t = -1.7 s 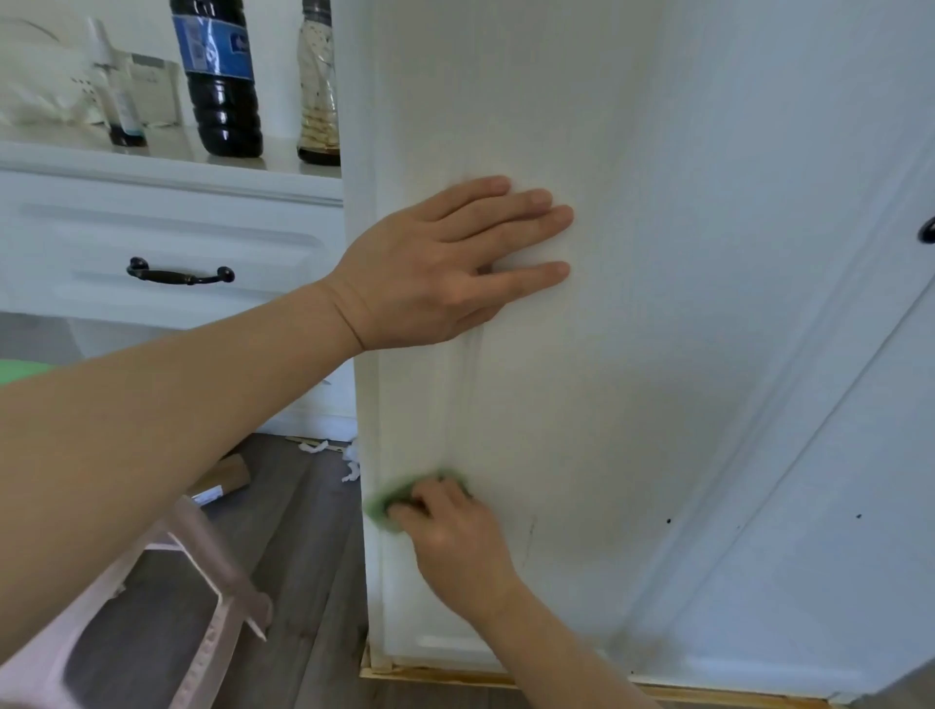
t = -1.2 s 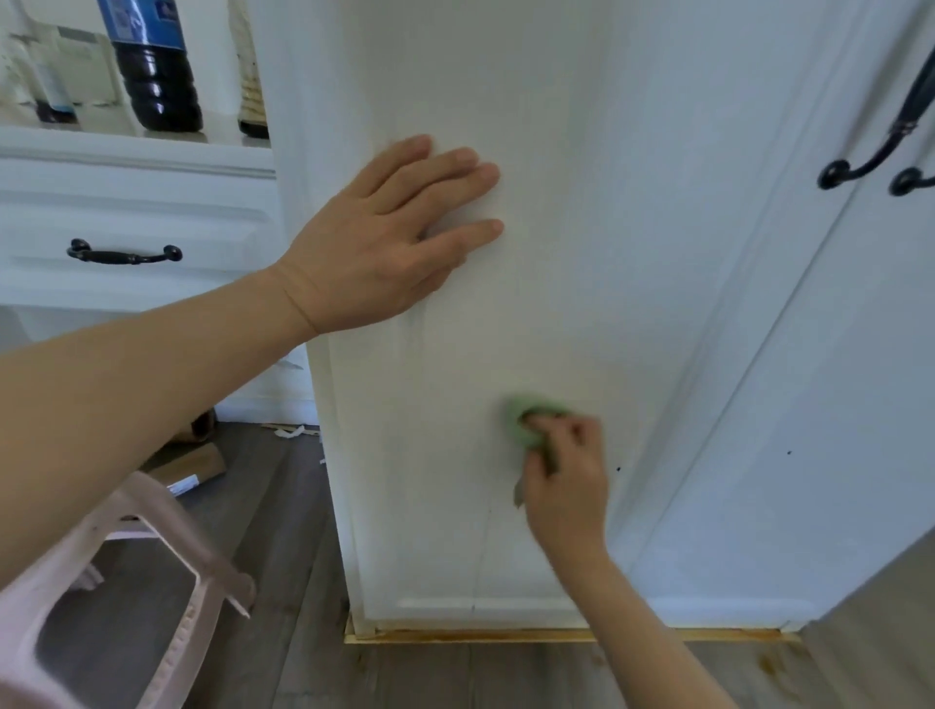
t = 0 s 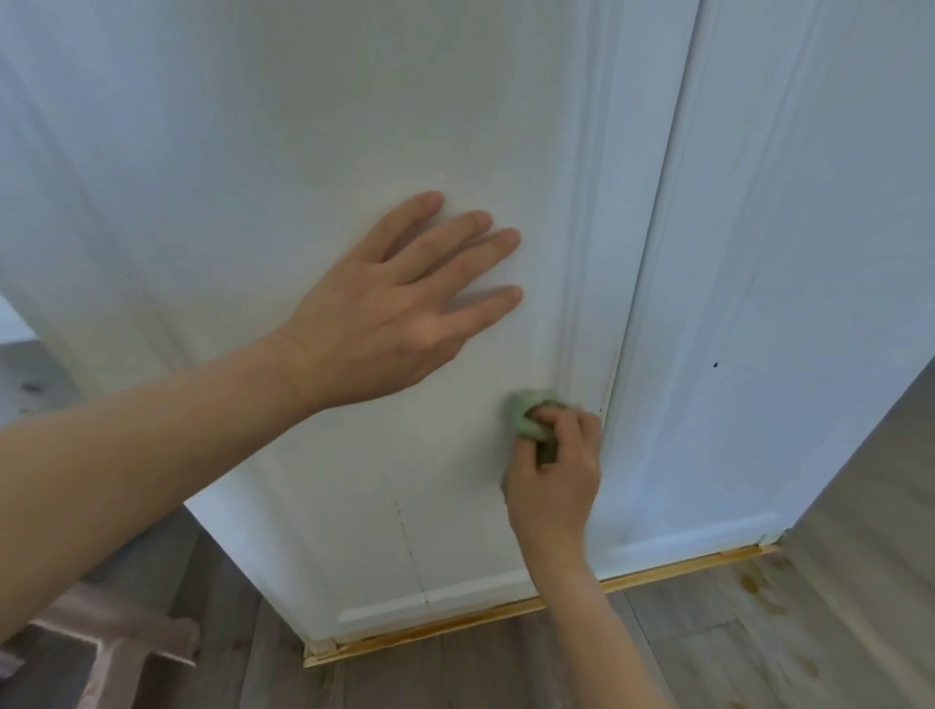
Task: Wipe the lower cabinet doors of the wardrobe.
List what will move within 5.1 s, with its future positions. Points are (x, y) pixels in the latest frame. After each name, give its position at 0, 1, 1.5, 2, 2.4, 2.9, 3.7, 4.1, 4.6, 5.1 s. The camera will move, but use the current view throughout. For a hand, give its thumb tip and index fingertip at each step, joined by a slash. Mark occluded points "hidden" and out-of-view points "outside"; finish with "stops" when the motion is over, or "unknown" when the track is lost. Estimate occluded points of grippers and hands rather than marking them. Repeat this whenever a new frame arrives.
green cleaning cloth: (533, 420) (596, 411) (561, 464) (512, 513) (419, 533) (393, 543) (545, 559) (570, 534) (533, 498) (420, 561)
left hand: (461, 300)/(495, 271) (515, 327)/(531, 307) (512, 327)/(528, 308) (437, 363)/(475, 344) (441, 365)/(472, 346) (449, 367)/(460, 354) (447, 383)/(467, 363) (450, 383)/(468, 360) (422, 393)/(449, 375) (312, 441)/(300, 405)
right hand: (530, 433)/(524, 416) (589, 432)/(581, 415) (557, 479)/(552, 470) (511, 529)/(511, 523) (442, 553)/(428, 534) (408, 558)/(393, 546) (563, 552)/(560, 535) (589, 528)/(582, 513) (527, 519)/(523, 502) (437, 579)/(420, 561)

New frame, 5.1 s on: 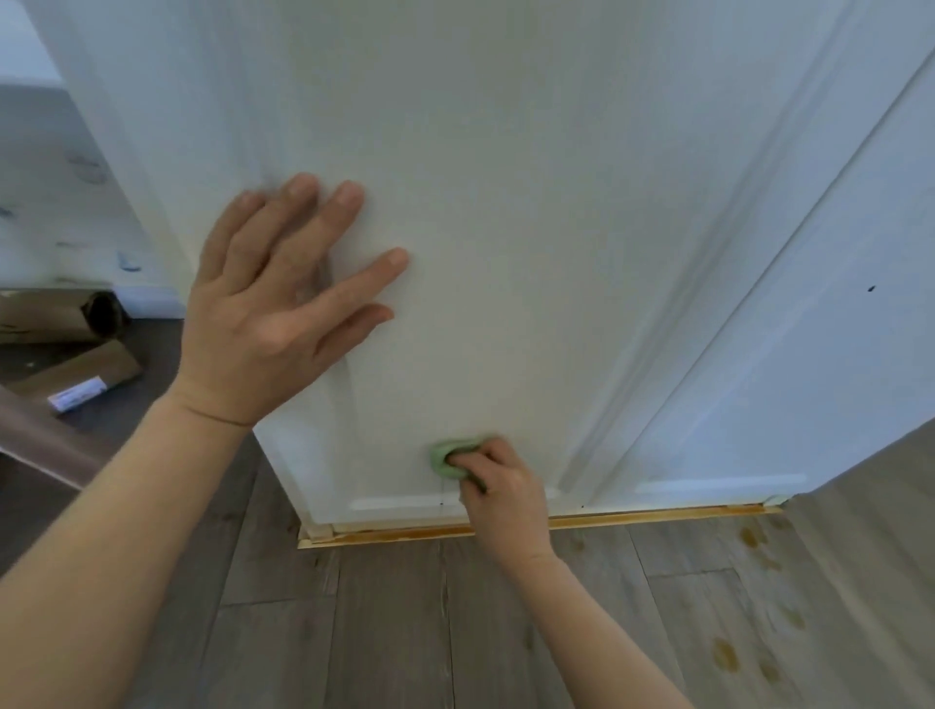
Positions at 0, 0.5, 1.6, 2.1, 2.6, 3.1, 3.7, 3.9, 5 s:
green cleaning cloth: (454, 458) (426, 451) (315, 477) (404, 493) (477, 492) (500, 506) (424, 512) (445, 518) (367, 537)
left hand: (376, 287)/(383, 224) (310, 293)/(327, 247) (309, 297)/(337, 253) (345, 353)/(366, 320) (421, 372)/(436, 339) (390, 371)/(415, 344) (363, 372)/(380, 341) (369, 376)/(384, 341) (326, 368)/(368, 340)
right hand: (470, 478)/(455, 457) (441, 465)/(424, 449) (348, 495)/(316, 474) (413, 510)/(400, 491) (488, 486)/(491, 475) (517, 501)/(520, 497) (443, 505)/(451, 502) (460, 506)/(467, 503) (385, 535)/(388, 513)

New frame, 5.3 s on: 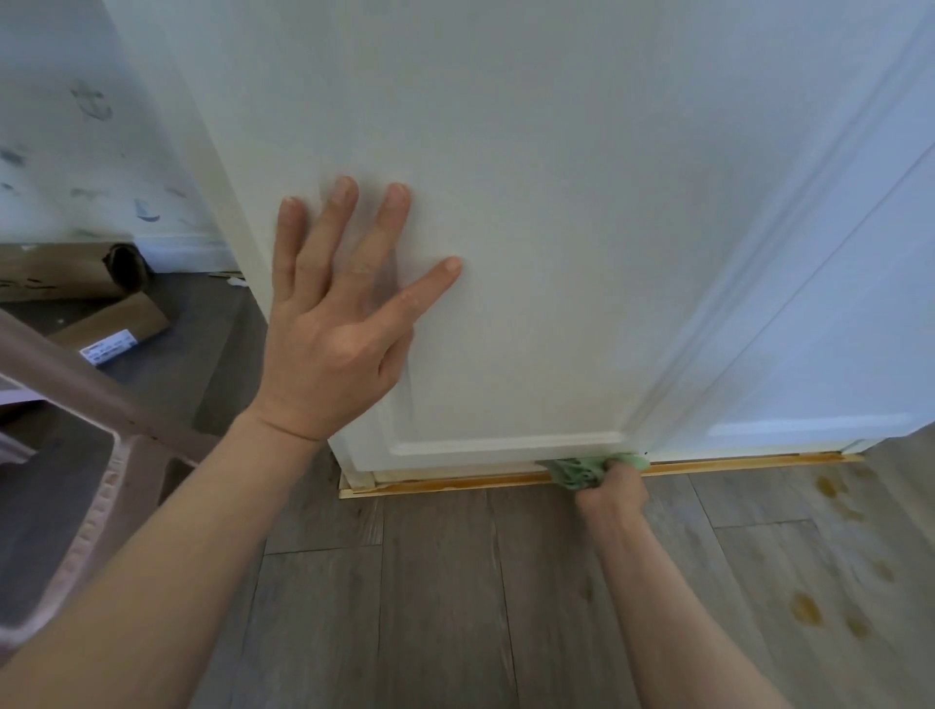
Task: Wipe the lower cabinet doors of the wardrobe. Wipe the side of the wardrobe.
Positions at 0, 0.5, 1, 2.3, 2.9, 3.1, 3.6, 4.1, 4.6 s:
green cleaning cloth: (587, 469) (643, 453) (687, 416) (394, 442) hidden hidden hidden hidden hidden
left hand: (390, 276)/(442, 239) (508, 284)/(558, 250) (489, 288)/(545, 251) (355, 298)/(402, 274) unknown
right hand: (598, 473)/(610, 457) (651, 446)/(661, 441) (706, 407)/(709, 395) (400, 435)/(408, 426) unknown

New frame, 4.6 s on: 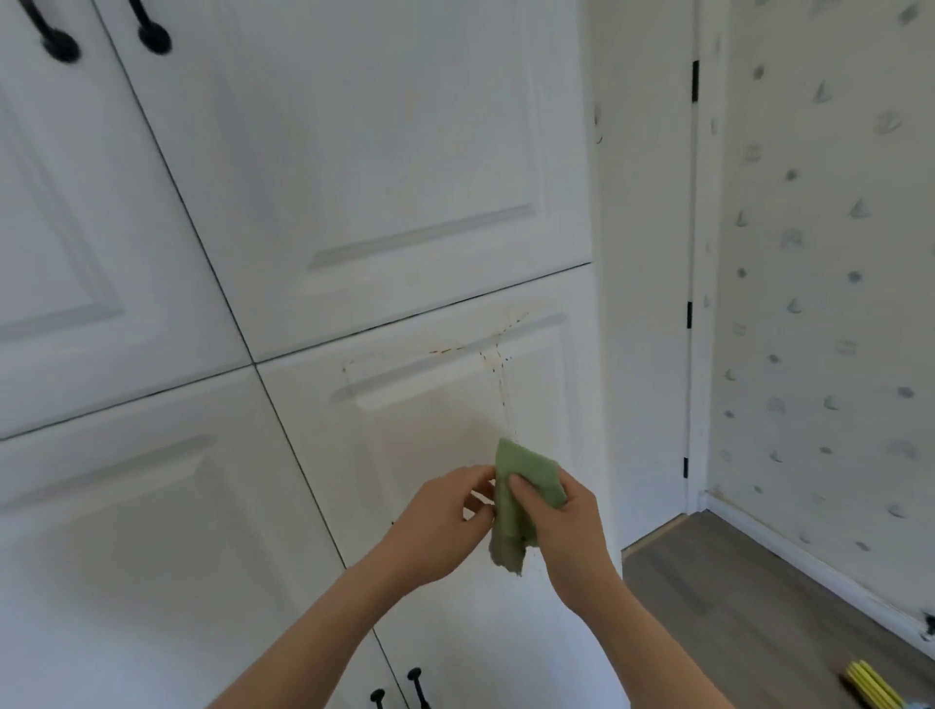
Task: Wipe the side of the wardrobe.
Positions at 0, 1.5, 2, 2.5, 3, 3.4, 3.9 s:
green cleaning cloth: (522, 497) (515, 318) (592, 299) (540, 301) (429, 338) (339, 371) (307, 423)
left hand: (489, 498)/(516, 473) (424, 359)/(444, 336) (422, 363)/(442, 336) (418, 370)/(445, 316) (326, 390)/(325, 359) (290, 387)/(302, 373) (248, 397)/(262, 381)
right hand: (513, 479)/(507, 469) (529, 346)/(516, 314) (592, 306)/(589, 283) (532, 323)/(529, 299) (428, 363)/(415, 341) (356, 389)/(336, 369) (317, 432)/(299, 431)

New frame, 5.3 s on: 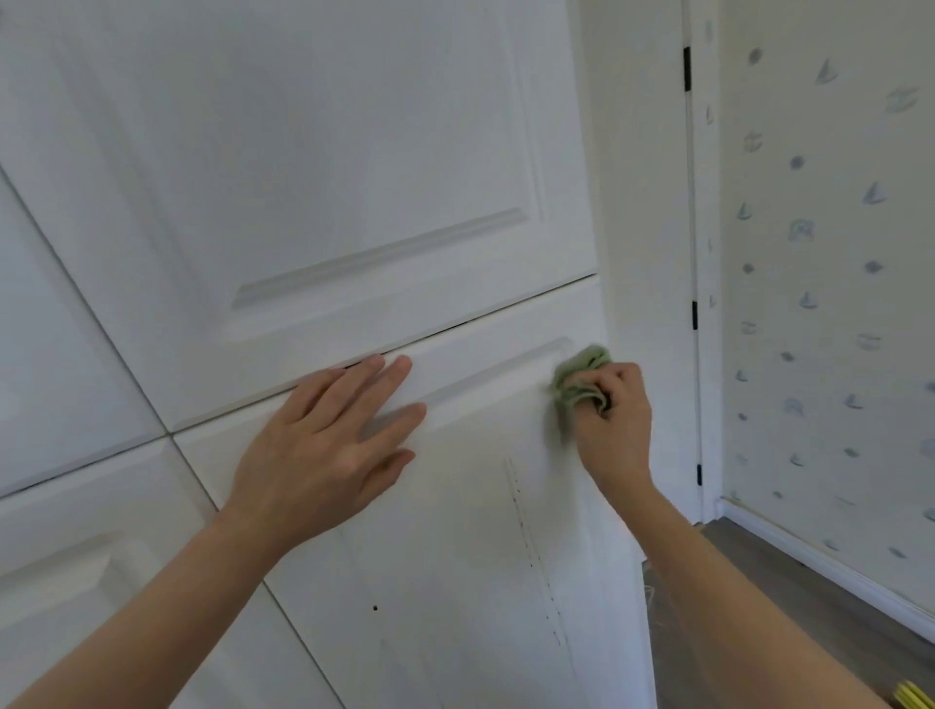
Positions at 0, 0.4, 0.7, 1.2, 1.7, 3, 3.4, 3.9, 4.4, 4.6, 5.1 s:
green cleaning cloth: (580, 377) (578, 377) (594, 456) (616, 453) (581, 514) (445, 577) (393, 587) (387, 604) (390, 620) (333, 526) (377, 644)
left hand: (402, 437)/(406, 401) (404, 430)/(407, 407) (427, 411)/(412, 407) (428, 408)/(415, 410) (429, 411)/(418, 413) (397, 404)/(417, 401) (278, 478)/(302, 451) (253, 477)/(279, 455) (248, 479)/(277, 461) (264, 483)/(286, 463) (266, 481)/(286, 468)
right hand: (579, 401)/(565, 391) (581, 403)/(565, 387) (605, 475)/(586, 461) (628, 480)/(605, 458) (595, 551)/(575, 504) (462, 576)/(438, 572) (410, 584)/(394, 576) (403, 604)/(385, 600) (412, 629)/(387, 619) (352, 545)/(327, 520) (403, 651)/(368, 634)

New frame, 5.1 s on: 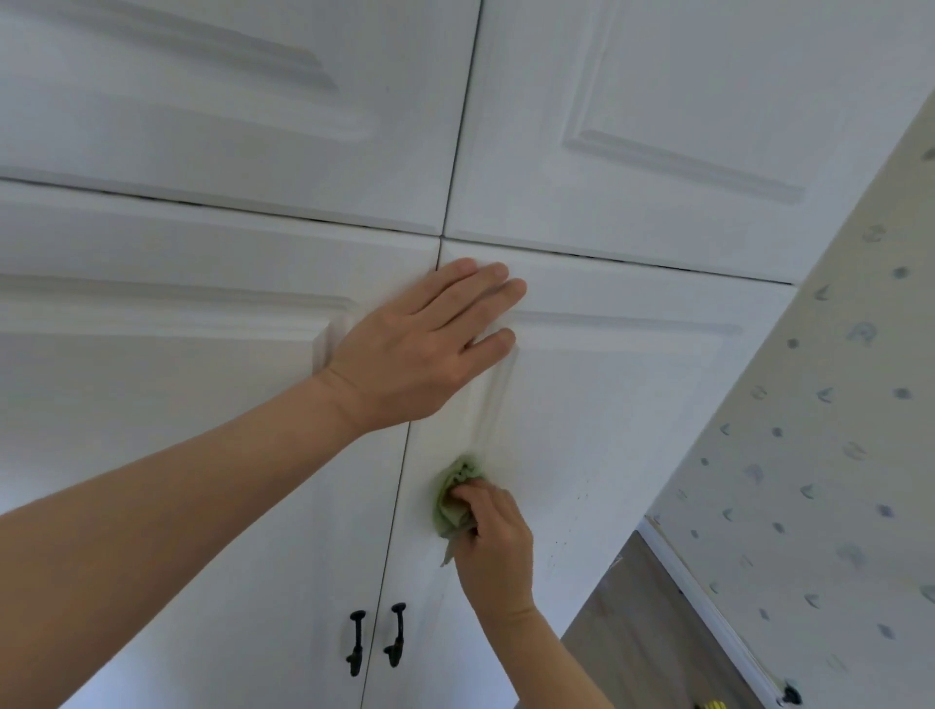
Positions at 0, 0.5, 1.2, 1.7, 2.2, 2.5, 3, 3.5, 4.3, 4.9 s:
green cleaning cloth: (456, 500) (416, 535) (575, 435) (593, 455) (637, 422) (611, 514) (648, 477) (691, 450) (640, 531) (601, 545)
left hand: (483, 323)/(492, 320) (485, 329)/(496, 321) (502, 399)/(527, 386) (516, 417)/(547, 383) (550, 431)/(574, 401) (553, 432)/(573, 401) (551, 432)/(571, 399) (545, 428)/(570, 399) (543, 433)/(571, 400) (529, 445)/(562, 414)
right hand: (473, 515)/(454, 489) (433, 541)/(417, 529) (580, 452)/(580, 418) (593, 459)/(602, 442) (634, 426)/(644, 409) (618, 507)/(620, 504) (650, 467)/(656, 456) (694, 455)/(695, 445) (650, 535)/(650, 523) (604, 550)/(607, 528)

